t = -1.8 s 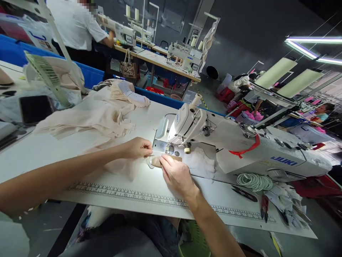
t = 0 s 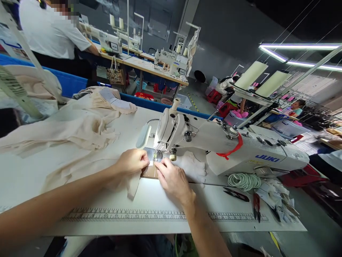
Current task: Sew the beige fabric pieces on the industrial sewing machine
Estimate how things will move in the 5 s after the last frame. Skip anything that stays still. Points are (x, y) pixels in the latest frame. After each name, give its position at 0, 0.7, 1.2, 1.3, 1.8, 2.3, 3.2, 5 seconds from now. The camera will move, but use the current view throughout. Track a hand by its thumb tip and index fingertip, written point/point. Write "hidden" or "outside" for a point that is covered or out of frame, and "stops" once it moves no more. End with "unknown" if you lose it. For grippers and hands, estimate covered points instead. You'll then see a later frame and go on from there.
beige fabric piece: (127, 181) (117, 182) (114, 180) (113, 178) (115, 176) (115, 172) (121, 166) hidden
beige fabric piece: (72, 171) (72, 171) (72, 171) (72, 171) (72, 171) (72, 171) (80, 161) hidden
left hand: (146, 162)/(143, 166) (145, 169)/(148, 172) (146, 172)/(151, 171) (147, 170)/(151, 169) (150, 167)/(151, 167) (150, 167)/(149, 168) (137, 149)/(138, 149) unknown
right hand: (160, 170)/(156, 169) (157, 173)/(153, 170) (163, 166)/(158, 164) (169, 162)/(164, 164) (173, 160)/(168, 160) (167, 153)/(165, 164) (160, 163)/(156, 166) (194, 172)/(193, 173)

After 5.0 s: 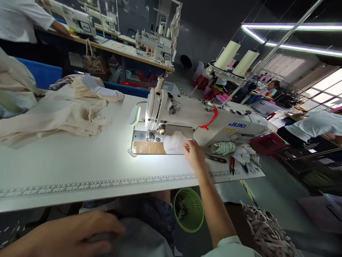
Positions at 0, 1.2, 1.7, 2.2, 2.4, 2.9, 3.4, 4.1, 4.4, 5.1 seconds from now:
beige fabric piece: hidden hidden hidden (41, 116) (41, 116) (45, 116) (61, 121) (112, 148) (112, 147) (115, 144)
small white mesh piece: (175, 143) (181, 143) (117, 139) hidden hidden hidden hidden (145, 143) stops
right hand: (184, 145)/(183, 147) (187, 148)/(184, 146) (188, 146)/(185, 144) (185, 146)/(181, 144) (168, 153)/(163, 151) (146, 158)/(140, 155) (139, 158)/(137, 152) (146, 152)/(145, 147) (147, 151)/(145, 146) (153, 148)/(151, 149)

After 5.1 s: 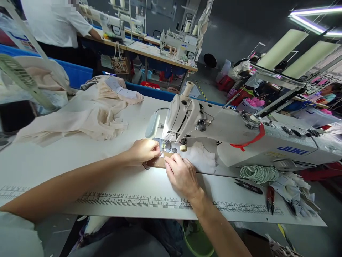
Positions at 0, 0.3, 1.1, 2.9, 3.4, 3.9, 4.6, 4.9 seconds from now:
beige fabric piece: (127, 158) (127, 159) (126, 159) (117, 158) (117, 155) (119, 152) (123, 173) (112, 173)
small white mesh piece: (162, 153) (162, 153) (162, 154) hidden hidden hidden (151, 158) (146, 155)
left hand: (159, 152)/(156, 156) (160, 152)/(157, 156) (160, 153)/(157, 155) (160, 158)/(162, 156) (160, 157)/(160, 157) (159, 153)/(159, 153) (147, 162)/(141, 166) (134, 156)/(130, 160)
right hand: (168, 162)/(165, 162) (168, 163)/(164, 160) (168, 162)/(164, 160) (178, 155)/(171, 150) (177, 143)/(174, 152) (177, 145)/(176, 154) (152, 158)/(155, 152) (158, 155)/(155, 160)

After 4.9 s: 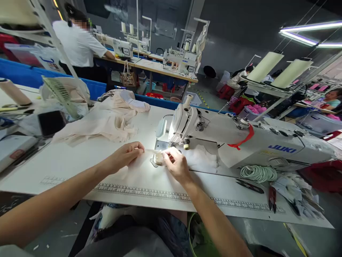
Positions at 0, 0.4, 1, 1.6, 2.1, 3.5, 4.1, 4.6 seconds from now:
beige fabric piece: (130, 166) (116, 151) stops
beige fabric piece: hidden (89, 128) (90, 128) (128, 169) (139, 169) (138, 177) (135, 163) (135, 155)
small white mesh piece: (156, 153) (161, 159) (162, 159) (160, 155) (166, 153) hidden hidden hidden
left hand: (147, 152)/(143, 157) (121, 144)/(122, 143) (101, 119)/(104, 122) (154, 150)/(151, 153) (165, 153)/(162, 155) (160, 153)/(161, 155) (163, 160)/(166, 157) (164, 158)/(165, 157)
right hand: (166, 153)/(163, 158) (167, 155)/(169, 161) (179, 158)/(176, 163) (171, 168)/(163, 163) (172, 168)/(164, 161) (172, 163)/(166, 157) (181, 158)/(174, 151) (181, 154)/(177, 152)

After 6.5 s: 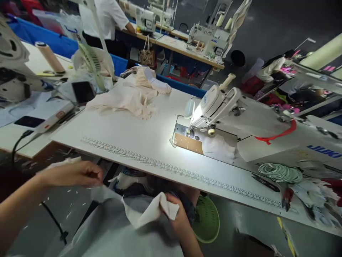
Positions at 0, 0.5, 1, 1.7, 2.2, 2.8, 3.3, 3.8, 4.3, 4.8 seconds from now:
beige fabric piece: (147, 211) (142, 184) hidden hidden hidden hidden hidden hidden hidden hidden
beige fabric piece: (107, 194) (127, 184) hidden hidden hidden hidden hidden hidden hidden hidden
beige fabric piece: hidden hidden (123, 100) (123, 100) (123, 100) (123, 103) (155, 135) (157, 136) stops
small white mesh piece: hidden hidden (215, 146) (223, 144) (164, 123) (175, 130) (186, 136) (186, 137) (186, 137) hidden
left hand: (103, 182)/(93, 188) (126, 177)/(118, 180) unknown
right hand: (158, 204)/(159, 206) (160, 188)/(161, 184) (221, 157)/(217, 157) (223, 152)/(221, 153) (228, 152)/(226, 152) (215, 152)/(209, 149) (184, 147)/(184, 144) (190, 146)/(187, 144) (189, 145)/(186, 141) (187, 145)/(185, 146)

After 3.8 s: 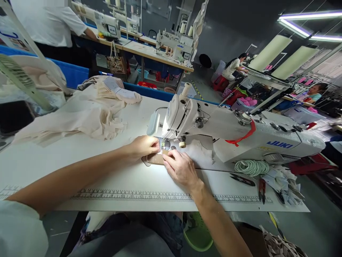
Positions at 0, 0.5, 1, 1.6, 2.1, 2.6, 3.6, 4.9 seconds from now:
beige fabric piece: (127, 156) (129, 154) (128, 156) (126, 156) (126, 155) (125, 158) (123, 167) (95, 169)
beige fabric piece: hidden hidden hidden hidden hidden hidden (67, 122) (20, 104)
small white mesh piece: (161, 151) (161, 150) hidden hidden hidden hidden (153, 151) (146, 163)
left hand: (158, 150)/(156, 152) (159, 150)/(156, 151) (158, 154)/(159, 155) stops
right hand: (165, 160)/(163, 158) (164, 160)/(161, 155) (162, 160)/(161, 160) (173, 151)/(168, 145) (176, 152)/(170, 149) (177, 142)/(175, 152) (152, 159)/(158, 157) (154, 179)/(154, 167)

